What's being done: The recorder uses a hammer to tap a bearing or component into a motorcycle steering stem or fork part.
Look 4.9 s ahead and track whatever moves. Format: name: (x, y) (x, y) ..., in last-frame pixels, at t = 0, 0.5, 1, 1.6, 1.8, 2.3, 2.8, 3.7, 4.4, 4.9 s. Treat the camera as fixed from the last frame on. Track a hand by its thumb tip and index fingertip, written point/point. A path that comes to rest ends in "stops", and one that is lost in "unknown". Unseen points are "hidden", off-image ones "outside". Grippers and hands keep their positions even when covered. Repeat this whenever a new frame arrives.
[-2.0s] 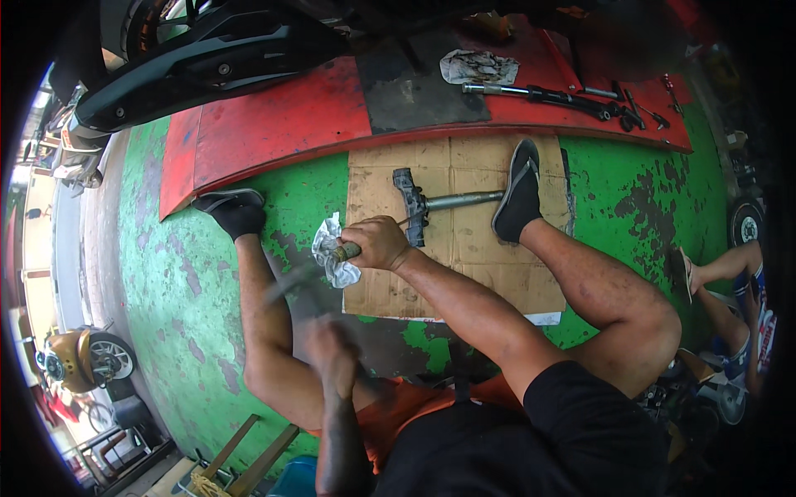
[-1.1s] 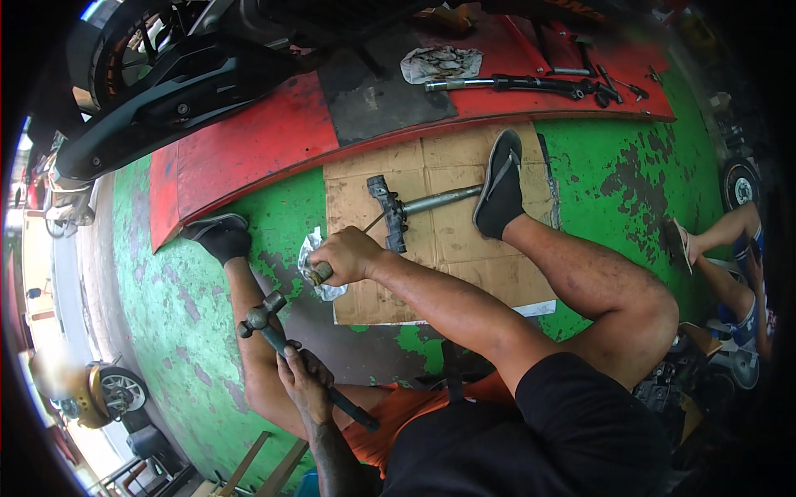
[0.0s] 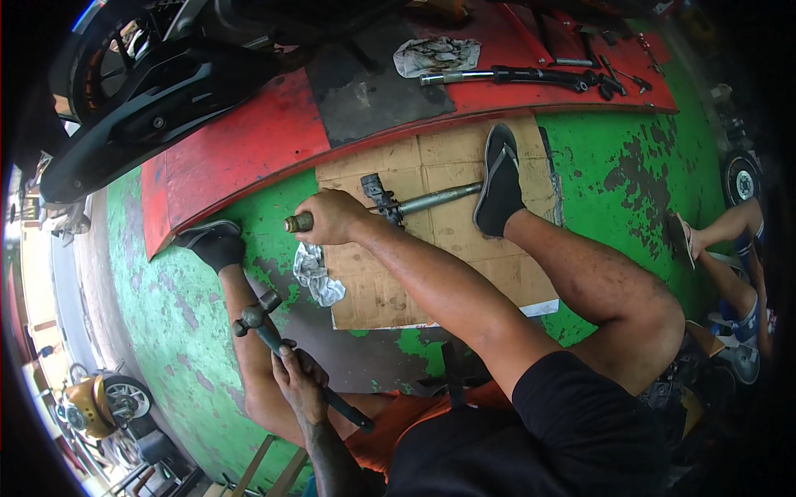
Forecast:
ball-peen hammer: (291, 358) (266, 286) (294, 313) (289, 358) (290, 362) (295, 360) (203, 433) (365, 283) (352, 302) (350, 326)
long screwdriver: (331, 217) (324, 210) (341, 211) (345, 259) (347, 257) (344, 251) (334, 258) (417, 232) (422, 184) (353, 270)
metal steering stem with clamp: (405, 206) (405, 206) (405, 206) (405, 206) (405, 206) (405, 206) (405, 206) (406, 205) (407, 234) (399, 209)
left hand: (281, 347)/(294, 346) (248, 264)/(264, 266) (268, 294)/(277, 303) (276, 345)/(292, 344) (279, 350)/(294, 349) (286, 347)/(301, 346) (196, 421)/(203, 404) (361, 285)/(359, 289) (352, 290)/(356, 297) (349, 297)/(356, 306)
right hand: (300, 236)/(307, 227) (299, 231)/(310, 224) (323, 225)/(329, 218) (323, 286)/(321, 272) (326, 283)/(323, 269) (318, 278)/(316, 261) (323, 276)/(322, 260) (404, 247)/(397, 243) (410, 218)/(389, 218) (329, 295)/(329, 280)

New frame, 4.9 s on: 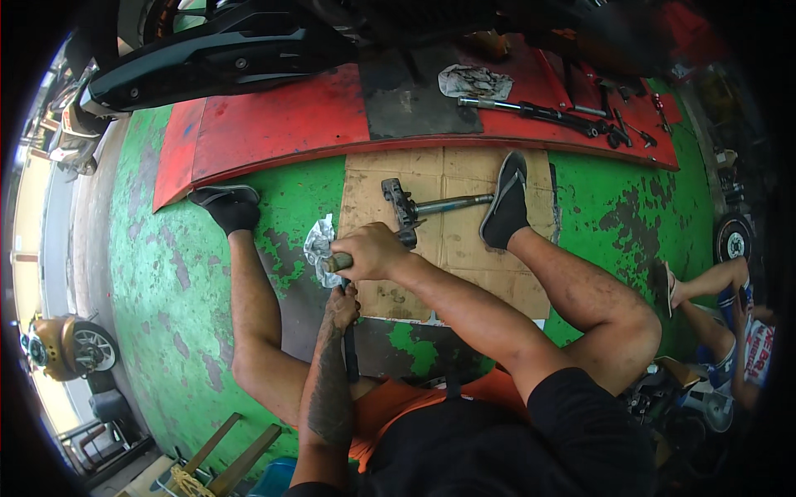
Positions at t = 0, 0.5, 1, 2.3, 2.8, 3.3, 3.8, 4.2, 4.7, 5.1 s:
ball-peen hammer: (346, 311) (344, 305) (316, 306) (221, 344) (261, 321) (300, 294) (320, 305) (301, 322) (322, 330) (315, 331)
long screwdriver: (368, 250) (356, 228) (350, 221) (359, 224) (360, 225) (352, 216) (365, 217) (387, 254) (429, 278) (385, 250)
left hand: (351, 282)/(355, 293) (349, 284)/(352, 294) (309, 278)/(318, 284) (189, 341)/(197, 319) (256, 306)/(267, 310) (298, 269)/(308, 276) (320, 283)/(328, 293) (298, 302)/(309, 311) (321, 310)/(330, 321) (311, 309)/(321, 318)
right hand: (341, 269)/(344, 255) (329, 250)/(331, 234) (322, 238)/(328, 227) (325, 244)/(334, 230) (332, 245)/(335, 233) (325, 236)/(327, 226) (335, 242)/(338, 231) (356, 270)/(354, 254) (408, 283)/(407, 263) (353, 259)/(358, 247)

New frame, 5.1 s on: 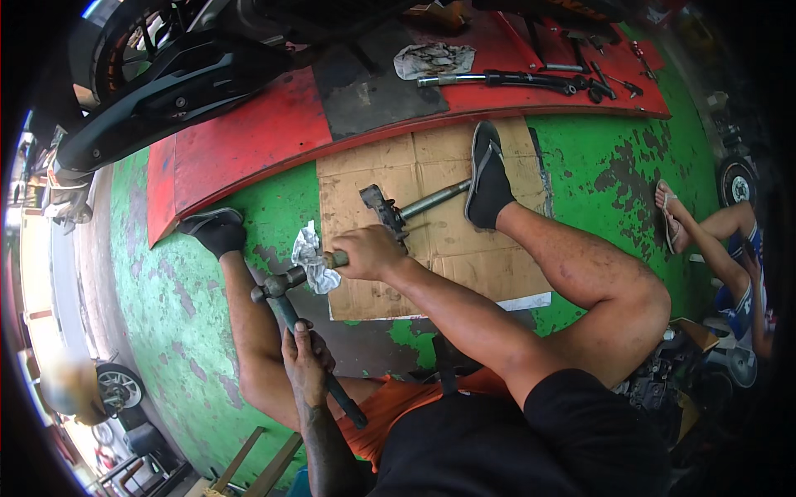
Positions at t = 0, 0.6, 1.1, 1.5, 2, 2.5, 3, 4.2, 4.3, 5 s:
ball-peen hammer: (306, 343) (294, 336) (215, 362) (258, 345) (271, 363) (279, 358) (266, 376) (235, 377) (227, 384) (275, 362)
long screwdriver: (366, 251) (336, 235) (335, 234) (344, 255) (349, 257) (358, 265) (354, 263) (343, 246) stops
left hand: (299, 322)/(311, 329) (288, 319)/(300, 324) (181, 362)/(188, 341) (241, 327)/(256, 325) (251, 349)/(268, 350) (267, 340)/(281, 345) (244, 363)/(259, 362) (208, 365)/(221, 359) (197, 367)/(210, 361) (260, 345)/(274, 349)
right hand: (335, 266)/(339, 252) (308, 258)/(308, 242) (309, 256)/(309, 240) (321, 280)/(322, 268) (328, 281)/(324, 265) (336, 285)/(335, 272) (334, 287)/(330, 272) (321, 271)/(320, 257) stops

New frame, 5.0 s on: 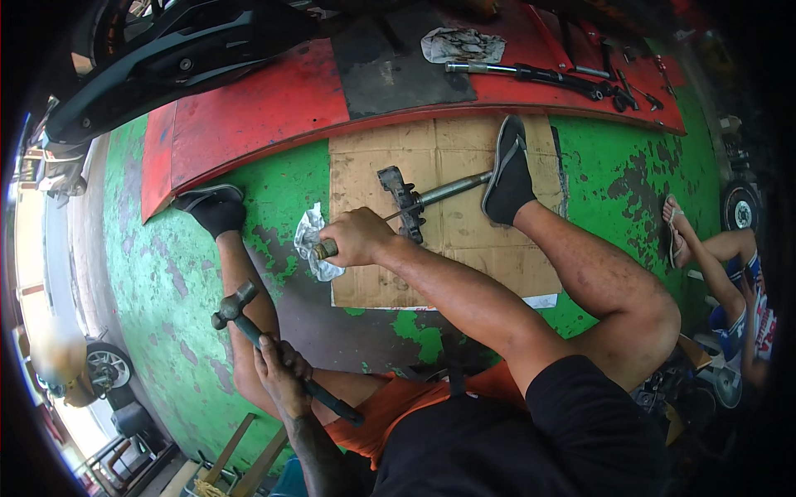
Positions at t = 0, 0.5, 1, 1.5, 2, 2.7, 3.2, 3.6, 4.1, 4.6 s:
ball-peen hammer: (276, 355) (327, 324) (319, 329) (327, 326) (326, 321) (312, 328) (316, 325) (316, 329) (315, 334) (250, 406)
long screwdriver: (354, 235) (367, 227) (436, 247) (436, 210) (438, 159) (348, 239) (338, 234) (362, 225) (374, 257) (366, 253)
left hand: (260, 337)/(274, 341) (306, 312)/(321, 325) (308, 306)/(318, 315) (321, 299)/(331, 310) (320, 299)/(330, 312) (301, 309)/(315, 314) (309, 305)/(320, 312) unknown
right hand: (331, 259)/(331, 246) (339, 243)/(345, 231) (420, 255)/(411, 248) (421, 231)/(417, 231) (418, 187)/(401, 185) (323, 267)/(326, 252) (310, 265)/(315, 248) (326, 251)/(328, 233) (351, 285)/(350, 272) (344, 286)/(344, 274)

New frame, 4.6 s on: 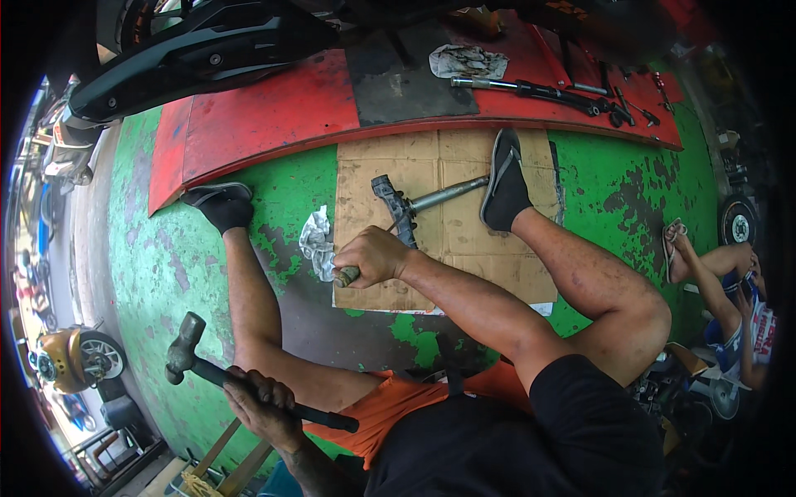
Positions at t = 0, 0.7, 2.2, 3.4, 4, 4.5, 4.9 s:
ball-peen hammer: (249, 391) (329, 342) (369, 248) stops
long screwdriver: (371, 253) (393, 244) hidden hidden hidden hidden hidden
metal steering stem with clamp: (413, 205) (413, 205) (413, 205) (413, 205) (452, 189) (395, 217) (405, 217)
crumpled white rag: (317, 244) (317, 244) (420, 238) (414, 385) (513, 304) (534, 286) (542, 263)
left hand: (226, 380)/(243, 372) (327, 329)/(338, 335) (412, 257)/(400, 240) (382, 453)/(363, 416) (475, 180)/(462, 171) (485, 198)/(481, 185) (396, 220)/(396, 201)
right hand: (348, 284)/(349, 272) (368, 270)/(372, 261) (437, 219)/(410, 228) (467, 331)/(410, 357) (520, 266)/(513, 265) (526, 294)/(523, 266) (535, 258)/(543, 235)

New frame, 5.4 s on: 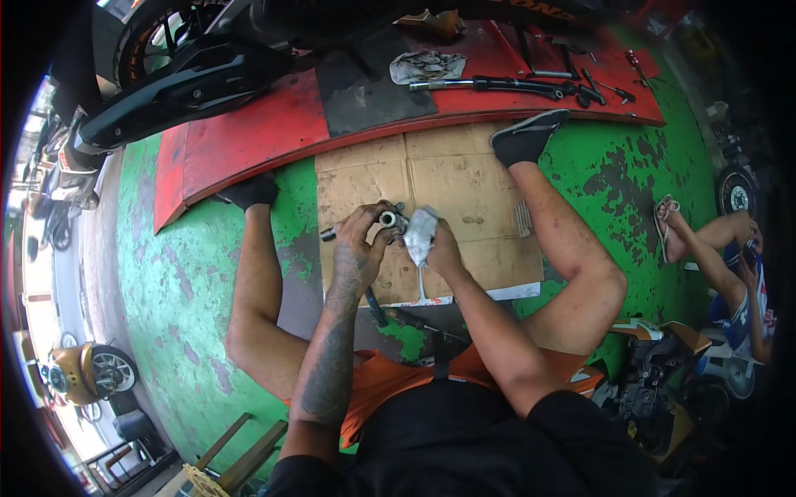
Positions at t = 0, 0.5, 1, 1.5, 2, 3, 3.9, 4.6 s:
metal steering stem with clamp: (389, 222) (393, 220) (383, 224) (387, 225) (390, 229) (371, 242) (405, 229) (398, 226)
crumpled white rag: (420, 235) (401, 245) (396, 240) (399, 237) (415, 248) (453, 204) (429, 192) (430, 210)
left hand: (395, 229)/(389, 211) (390, 230)/(385, 207) (343, 234)/(331, 208) (390, 258)/(373, 228) (398, 223)/(395, 203) (387, 250)/(381, 230) (394, 230)/(393, 181) (410, 268)/(405, 219)
right hand: (419, 237)/(422, 216) (402, 233)/(401, 221) (397, 236)/(391, 218) (398, 241)/(392, 217) (428, 256)/(423, 248) (467, 185)/(443, 187) (440, 192)/(424, 176) (423, 211)/(414, 198)

